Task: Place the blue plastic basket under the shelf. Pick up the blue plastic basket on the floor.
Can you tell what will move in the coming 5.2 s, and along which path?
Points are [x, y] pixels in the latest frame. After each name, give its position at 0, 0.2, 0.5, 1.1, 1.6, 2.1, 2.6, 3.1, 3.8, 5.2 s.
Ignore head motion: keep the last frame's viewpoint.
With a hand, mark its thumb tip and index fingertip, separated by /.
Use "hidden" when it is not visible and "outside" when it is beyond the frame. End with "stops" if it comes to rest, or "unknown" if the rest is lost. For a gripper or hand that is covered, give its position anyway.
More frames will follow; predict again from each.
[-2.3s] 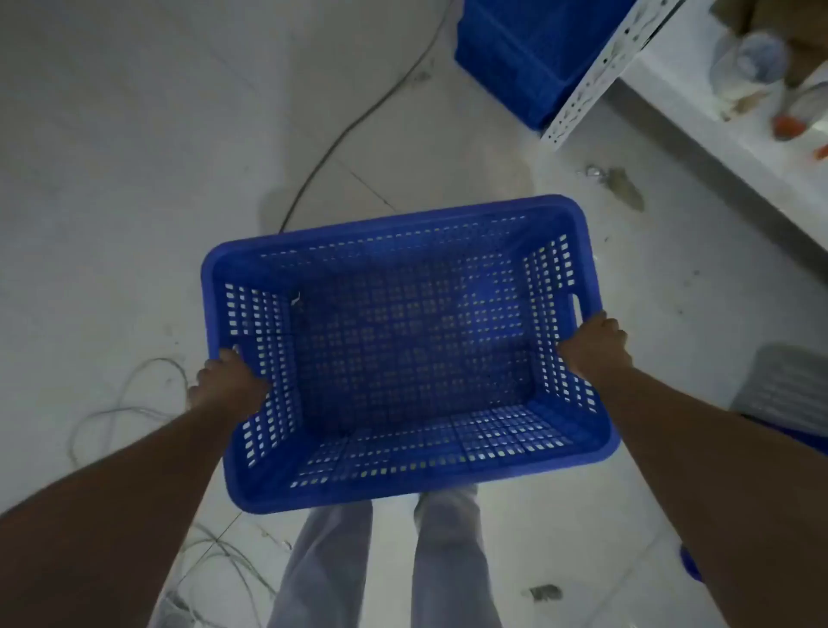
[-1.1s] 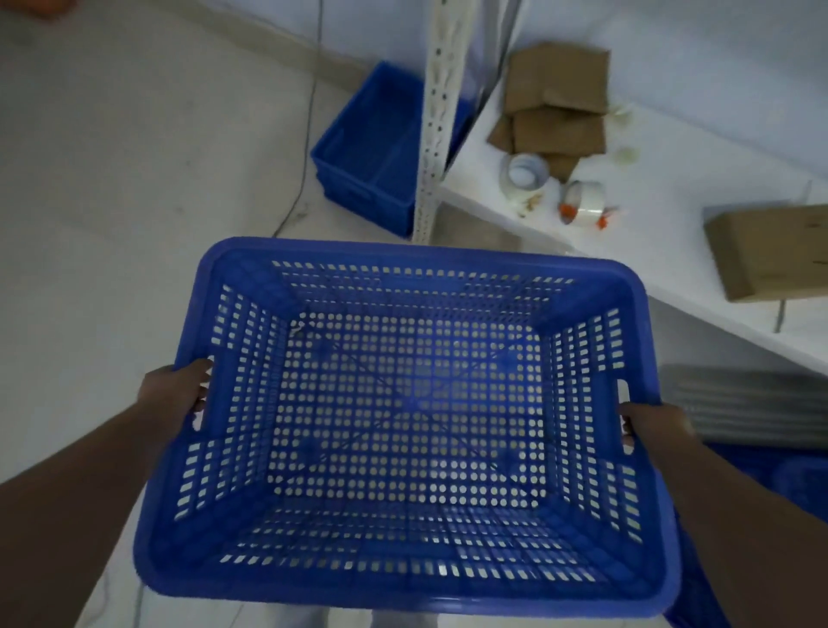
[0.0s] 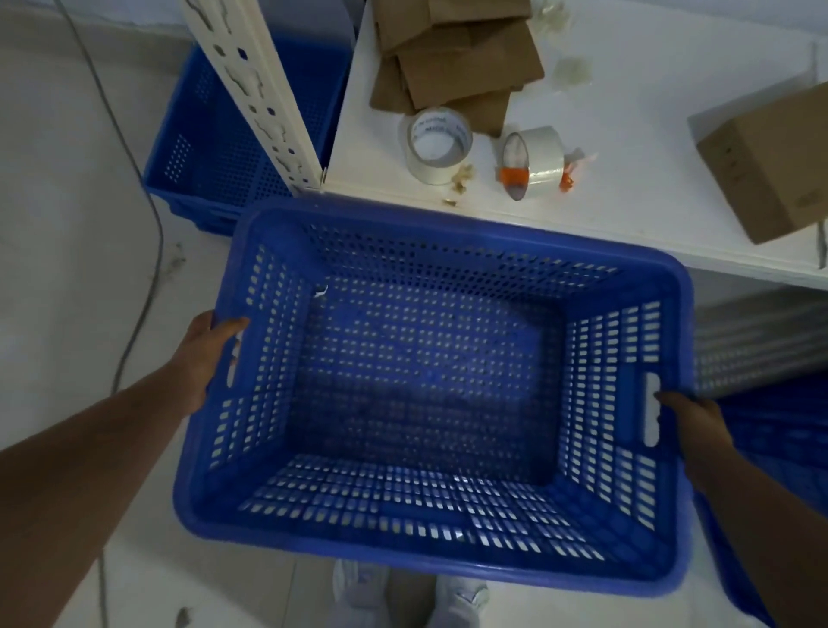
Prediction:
blue plastic basket: [433, 388] [429, 386] [427, 380] [659, 502] stops
left hand: [245, 314]/[236, 316] [248, 308]/[234, 311] [270, 316]/[226, 307] [634, 340]/[594, 315] outside outside outside outside outside unknown
right hand: [653, 389]/[668, 394] [653, 389]/[671, 390] [652, 408]/[695, 414] outside outside outside outside outside outside unknown

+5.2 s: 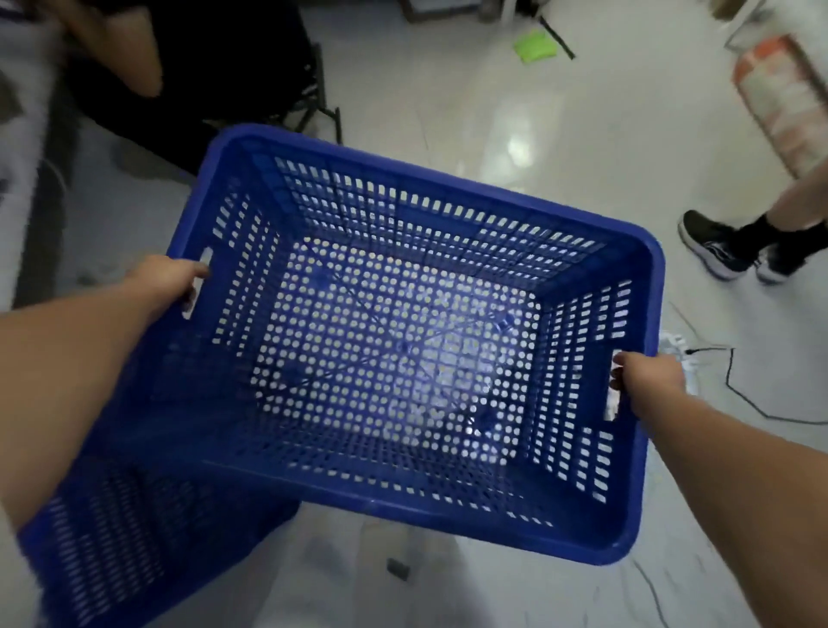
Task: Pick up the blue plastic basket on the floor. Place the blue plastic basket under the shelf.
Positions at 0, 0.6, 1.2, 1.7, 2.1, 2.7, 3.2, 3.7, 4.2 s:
blue plastic basket: [395, 343] [28, 483] outside hidden outside outside outside outside outside
right hand: [613, 358]/[616, 361] [180, 233]/[230, 224] outside unknown

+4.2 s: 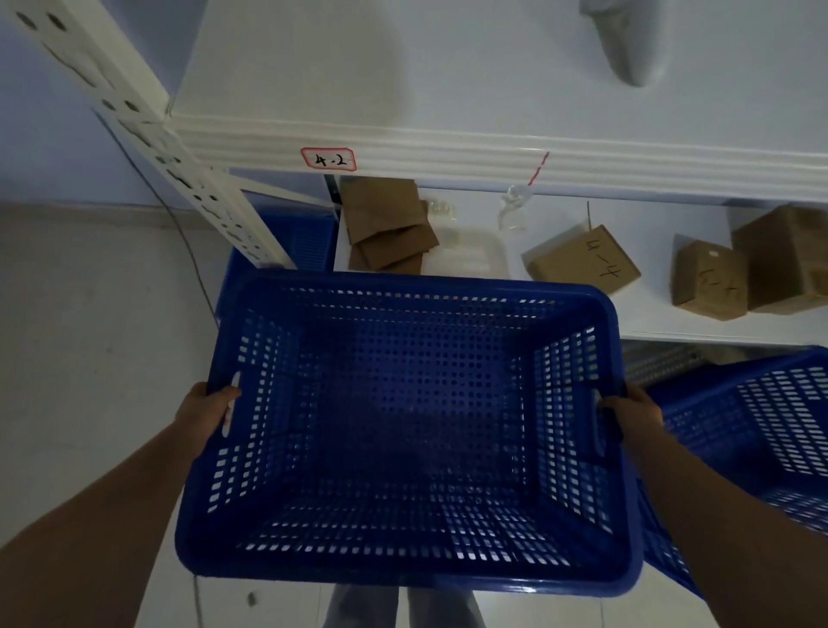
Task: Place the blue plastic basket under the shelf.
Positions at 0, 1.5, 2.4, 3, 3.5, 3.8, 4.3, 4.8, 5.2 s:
blue plastic basket: [411, 425] [402, 438] [405, 422] [402, 401] [408, 407] [404, 409] [404, 419] [412, 390] [412, 390]
left hand: [236, 388]/[227, 393] [230, 380]/[219, 398] [246, 451]/[196, 423] [370, 542]/[354, 537] [360, 556]/[344, 569] [367, 553]/[349, 562] [370, 571]/[374, 539] [366, 576]/[361, 558] [411, 465]/[389, 456]
right hand: [602, 402]/[616, 388] [579, 391]/[590, 412] [566, 456]/[616, 436] [441, 543]/[451, 540] [429, 541]/[440, 538] [426, 536]/[441, 538] [436, 599]/[438, 569] [431, 599]/[435, 585] [580, 517]/[586, 544]

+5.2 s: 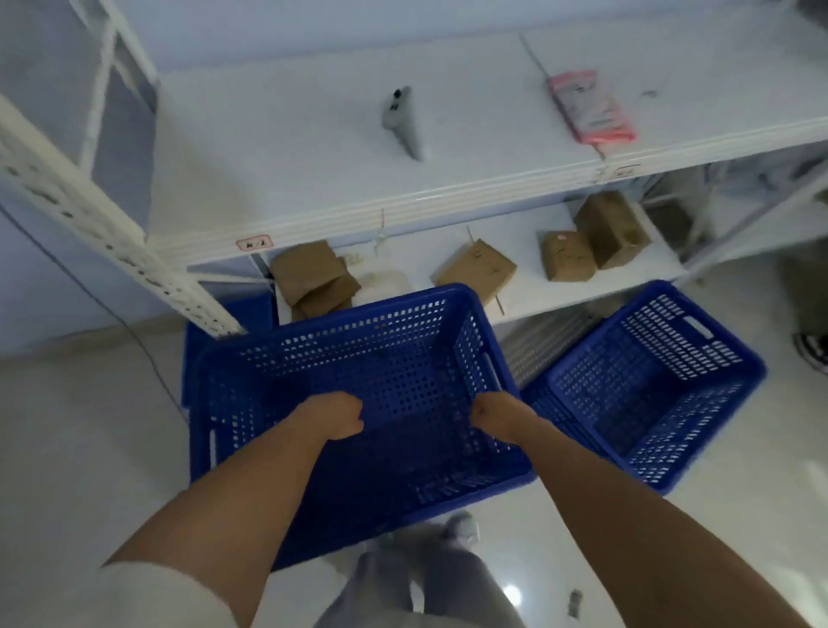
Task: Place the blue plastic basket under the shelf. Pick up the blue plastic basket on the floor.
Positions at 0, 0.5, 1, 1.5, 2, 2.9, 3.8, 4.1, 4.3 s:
blue plastic basket: [647, 386] [647, 386] [647, 386] [647, 386] [647, 386] [635, 377] [620, 395] stops
left hand: [361, 422]/[348, 427] [581, 370]/[563, 372] [658, 447]/[635, 445] [637, 412]/[617, 423] [615, 406]/[616, 417] [583, 421]/[590, 423] [558, 429]/[562, 430] stops
right hand: [476, 415]/[483, 430] [678, 433]/[669, 440] [743, 476]/[729, 478] [715, 425]/[707, 433] [710, 380]/[702, 386] unknown

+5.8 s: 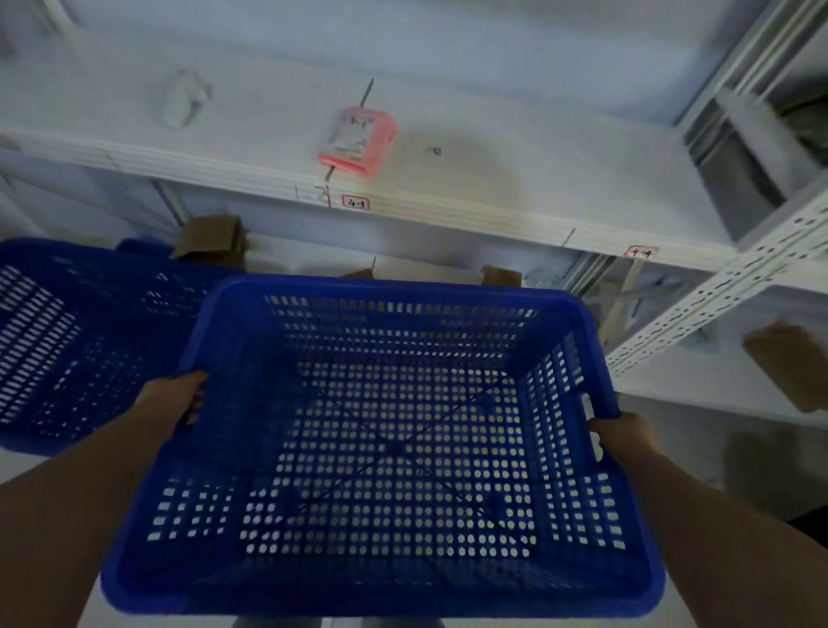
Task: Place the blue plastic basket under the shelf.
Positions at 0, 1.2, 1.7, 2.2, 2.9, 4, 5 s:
blue plastic basket: [392, 444] outside outside outside outside outside outside
right hand: [587, 428]/[601, 433] [188, 302]/[201, 319] [115, 262]/[138, 283] [66, 275]/[110, 278] [95, 255]/[135, 264] [118, 245]/[122, 262] outside

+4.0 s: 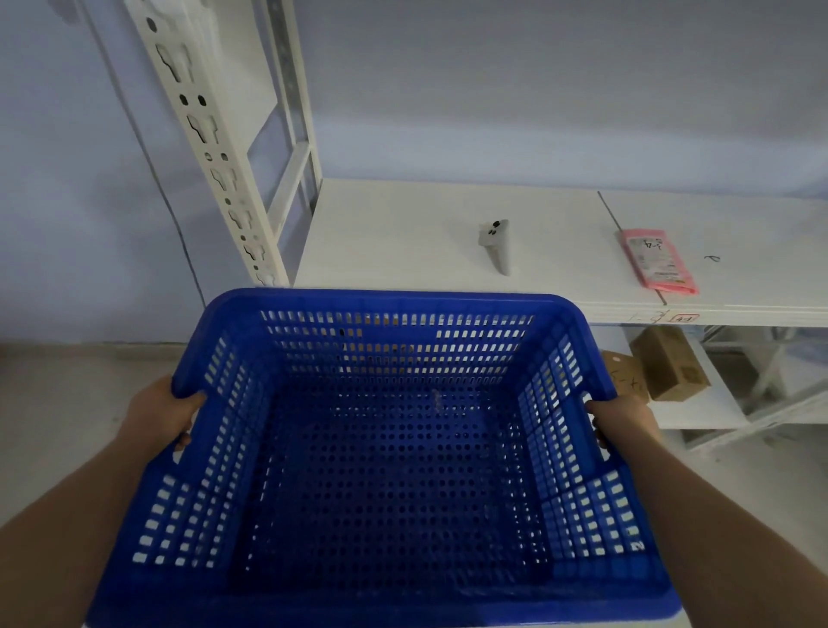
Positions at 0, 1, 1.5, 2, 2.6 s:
blue plastic basket: [391, 464] [390, 460] [384, 466] [389, 445] [391, 460]
left hand: [202, 394]/[197, 399] [351, 493]/[346, 490] [406, 562]/[361, 605] [403, 556]/[367, 589] [398, 559]/[367, 585]
right hand: [588, 408]/[594, 423] [484, 494]/[497, 499] [437, 549]/[468, 590] [438, 540]/[467, 576] [443, 544]/[464, 582]

